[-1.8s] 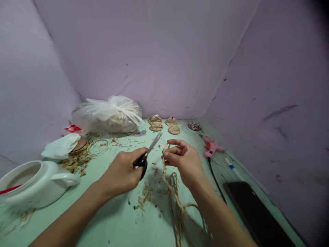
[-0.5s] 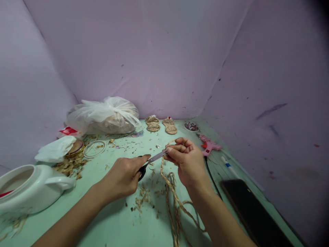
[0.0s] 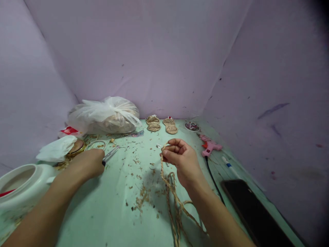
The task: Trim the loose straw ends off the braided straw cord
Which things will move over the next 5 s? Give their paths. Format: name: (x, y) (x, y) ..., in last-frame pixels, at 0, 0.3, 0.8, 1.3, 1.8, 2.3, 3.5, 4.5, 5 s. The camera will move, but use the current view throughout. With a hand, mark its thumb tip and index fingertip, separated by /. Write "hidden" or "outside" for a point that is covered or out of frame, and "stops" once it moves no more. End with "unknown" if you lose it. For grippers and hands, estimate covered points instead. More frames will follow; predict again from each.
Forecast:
black-handled scissors: (105, 158) (100, 159) (91, 169) stops
braided straw cord: (173, 191) (168, 191) (164, 192) (161, 194) (160, 199) (153, 202) (141, 205) (143, 197) (142, 192)
left hand: (99, 165)/(101, 165) (94, 163)/(96, 162) (146, 155)/(147, 159) (145, 150)/(145, 161) (159, 165)/(155, 169) (169, 181)/(167, 184) (162, 168)/(159, 178) (161, 172)/(154, 180) (158, 166)/(152, 176)
right hand: (163, 151)/(170, 144) (159, 155)/(164, 144) (153, 160)/(155, 140) (150, 162)/(153, 142) (160, 147)/(161, 146) (167, 142)/(166, 147) (159, 147)/(157, 159) (160, 150)/(158, 155) (155, 155)/(157, 159)

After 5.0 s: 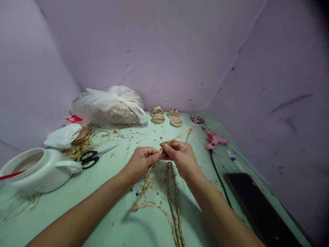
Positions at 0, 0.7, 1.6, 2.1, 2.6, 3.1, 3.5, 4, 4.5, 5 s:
braided straw cord: (147, 179) (164, 162) (164, 157) (164, 159) (163, 158) (162, 156) (162, 156) (160, 155) stops
left hand: (163, 155)/(157, 164) (165, 168)/(165, 173) (163, 163)/(159, 169) (160, 165)/(159, 172) (162, 166)/(162, 170) (160, 161)/(158, 159) (159, 160)/(158, 166) (155, 158)/(158, 162) (156, 158)/(157, 162) (158, 157)/(160, 159)
right hand: (161, 144)/(163, 148) (173, 139)/(173, 140) (167, 143)/(168, 148) (166, 147)/(167, 150) (170, 139)/(167, 144) (174, 138)/(176, 143) (175, 137)/(176, 142) (170, 141)/(170, 145) (167, 141)/(165, 145) (167, 143)/(169, 148)

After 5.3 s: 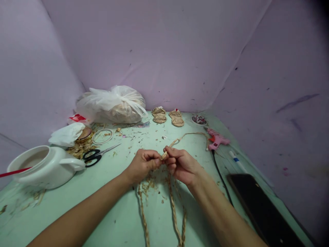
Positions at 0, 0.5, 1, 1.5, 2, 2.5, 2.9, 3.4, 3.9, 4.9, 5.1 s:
braided straw cord: (164, 157) (164, 154) (163, 155) (173, 163) (162, 151) (166, 154) (165, 155) (164, 154) stops
left hand: (164, 161)/(161, 165) (164, 162)/(163, 162) (161, 160)/(159, 165) (171, 173)/(164, 180) (163, 155)/(159, 163) (161, 159)/(165, 160) (164, 159)/(164, 162) (160, 157)/(158, 165) (163, 154)/(158, 163) (163, 158)/(161, 154) (159, 156)/(158, 154)
right hand: (164, 148)/(168, 151) (171, 139)/(172, 146) (165, 145)/(166, 149) (178, 137)/(176, 144) (165, 143)/(166, 152) (173, 139)/(174, 146) (174, 140)/(174, 145) (170, 142)/(172, 147) (170, 143)/(169, 148) (170, 142)/(172, 147) (170, 141)/(173, 148)

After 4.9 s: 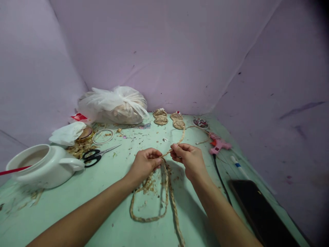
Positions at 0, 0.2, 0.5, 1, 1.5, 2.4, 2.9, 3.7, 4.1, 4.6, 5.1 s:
braided straw cord: (166, 155) (164, 155) (163, 155) (165, 159) (163, 156) (170, 161) (167, 159) (168, 158) (169, 156) (164, 157) (154, 136)
left hand: (164, 160)/(162, 157) (160, 158)/(158, 157) (156, 158)/(159, 160) (161, 163)/(161, 167) (163, 159)/(158, 165) (169, 171)/(166, 177) (166, 160)/(164, 157) (166, 164)/(165, 167) (166, 164)/(164, 164) (166, 161)/(164, 163) (119, 135)/(119, 135)
right hand: (171, 144)/(172, 150) (172, 143)/(174, 150) (171, 143)/(173, 150) (171, 148)/(172, 151) (164, 149)/(163, 150) (178, 140)/(179, 146) (172, 141)/(176, 148) (175, 142)/(177, 148) (179, 140)/(181, 145) (166, 148)/(166, 151) (198, 129)/(196, 135)

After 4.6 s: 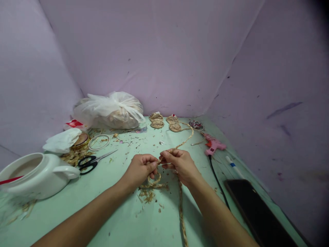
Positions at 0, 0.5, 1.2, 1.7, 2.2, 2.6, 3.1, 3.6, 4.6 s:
braided straw cord: (160, 161) (150, 140) (161, 158) (162, 161) (162, 157) (161, 158) (162, 163) (162, 153) (158, 155)
left hand: (162, 165)/(160, 166) (115, 140)/(115, 140) (155, 161)/(156, 161) (162, 163)/(158, 167) (163, 164)/(160, 159) (160, 161)/(158, 163) (164, 163)/(157, 168) (158, 158)/(157, 162) (157, 153)/(152, 162)
right hand: (162, 151)/(162, 155) (191, 132)/(190, 138) (165, 146)/(166, 153) (164, 150)/(164, 155) (169, 147)/(168, 151) (161, 151)/(164, 154) (160, 156)/(165, 158) (171, 143)/(171, 147) (165, 146)/(163, 151)

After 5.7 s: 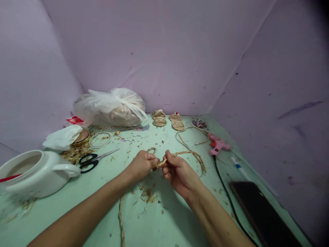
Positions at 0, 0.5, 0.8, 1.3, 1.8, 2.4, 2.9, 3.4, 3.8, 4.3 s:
braided straw cord: (161, 163) (162, 154) (163, 155) (165, 158) (162, 159) (167, 141) (144, 94) (161, 76) (171, 144) (167, 150)
left hand: (161, 160)/(154, 170) (158, 157)/(160, 158) (157, 157)/(159, 158) (158, 157)/(159, 166) (159, 164)/(161, 161) (156, 149)/(148, 160) (102, 49)/(97, 53) unknown
right hand: (165, 150)/(165, 159) (172, 147)/(172, 151) (172, 147)/(171, 152) (172, 149)/(174, 153) (169, 146)/(172, 152) (195, 135)/(196, 140) (214, 127)/(214, 132) (215, 122)/(210, 132) (181, 136)/(180, 145) (175, 141)/(176, 148)

